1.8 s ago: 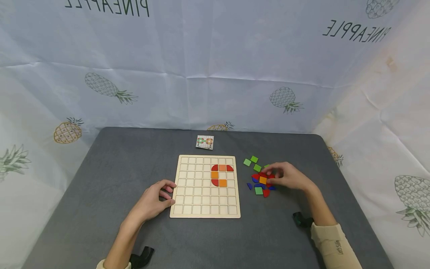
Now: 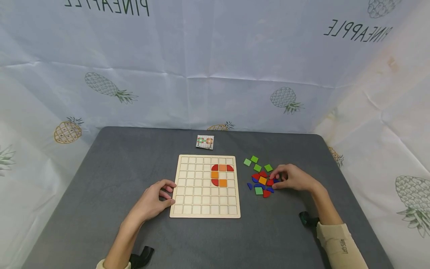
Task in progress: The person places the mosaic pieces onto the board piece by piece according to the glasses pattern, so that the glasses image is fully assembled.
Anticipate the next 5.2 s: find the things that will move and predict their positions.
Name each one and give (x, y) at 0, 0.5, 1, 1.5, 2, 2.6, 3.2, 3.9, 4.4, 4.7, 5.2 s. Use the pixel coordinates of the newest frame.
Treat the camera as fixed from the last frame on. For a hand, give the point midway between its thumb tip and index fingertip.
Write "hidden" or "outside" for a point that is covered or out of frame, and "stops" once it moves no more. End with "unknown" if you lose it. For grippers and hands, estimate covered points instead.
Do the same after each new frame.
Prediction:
red quarter-circle tile: (270, 182) (260, 179) (244, 179) (235, 182) (233, 182) stops
right hand: (273, 185) (261, 183) (246, 183) (236, 185) (233, 186) (233, 187) (231, 185) (240, 178) (262, 170) (265, 175) (264, 182)

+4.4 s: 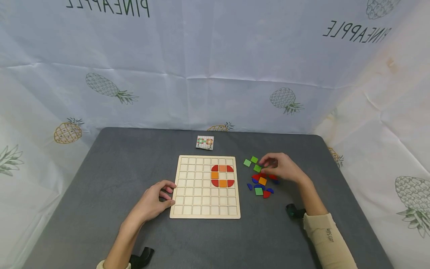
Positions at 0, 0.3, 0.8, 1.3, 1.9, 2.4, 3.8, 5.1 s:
orange square tile: (263, 181) (263, 181) (263, 181) (263, 181) (263, 181) (246, 174) (230, 176) (230, 176)
left hand: (174, 198) (174, 197) (174, 197) (173, 198) (173, 198) (173, 198) (177, 184) (177, 185)
right hand: (262, 170) (265, 175) (264, 183) (264, 185) (265, 184) (248, 178) (236, 176) (257, 183)

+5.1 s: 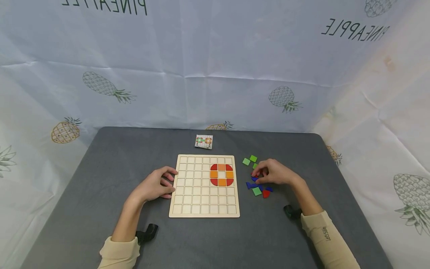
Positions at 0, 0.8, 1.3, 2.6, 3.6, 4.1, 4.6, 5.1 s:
blue semicircle tile: (255, 179) (254, 179) (249, 180) (229, 191) stops
right hand: (255, 182) (256, 183) (251, 183) (229, 193) (239, 187) (249, 183) (249, 189) (249, 189)

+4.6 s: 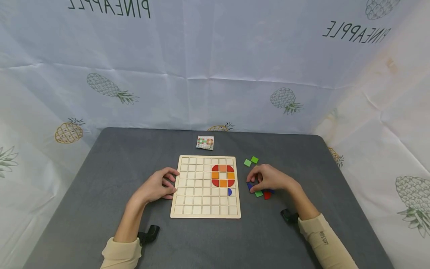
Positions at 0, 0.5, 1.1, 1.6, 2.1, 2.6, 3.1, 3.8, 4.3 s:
blue semicircle tile: (250, 185) (251, 185) (241, 190) (232, 199) stops
right hand: (251, 190) (250, 190) (241, 195) (232, 204) (232, 206) (243, 198) (254, 190) (257, 188) (258, 188)

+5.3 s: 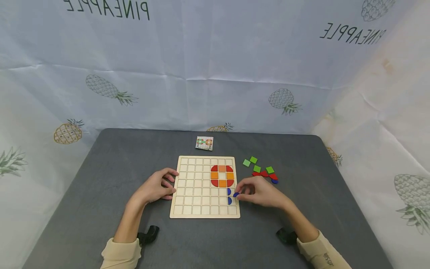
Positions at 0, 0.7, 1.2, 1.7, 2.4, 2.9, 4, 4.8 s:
blue semicircle tile: (236, 194) (224, 199) (223, 208) stops
light green square tile: (247, 162) (247, 162) (247, 162) (247, 162) (247, 162) (247, 162) (246, 162) (235, 163)
right hand: (237, 199) (225, 204) (224, 212) (224, 215) (232, 203) (243, 178) (248, 167) (237, 167)

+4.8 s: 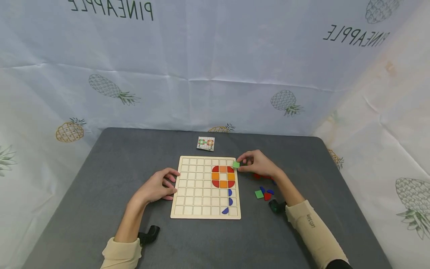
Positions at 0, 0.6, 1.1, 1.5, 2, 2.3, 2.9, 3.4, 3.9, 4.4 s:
light green square tile: (236, 164) (213, 173) (208, 176) stops
green square tile: (254, 161) (254, 161) (254, 161) (254, 161) (254, 161) (255, 161) (255, 160) (256, 160) (247, 161) (221, 168)
right hand: (238, 168) (214, 176) (208, 179) (208, 179) (222, 172) (239, 166) (255, 163) (258, 163) (249, 164) (222, 171)

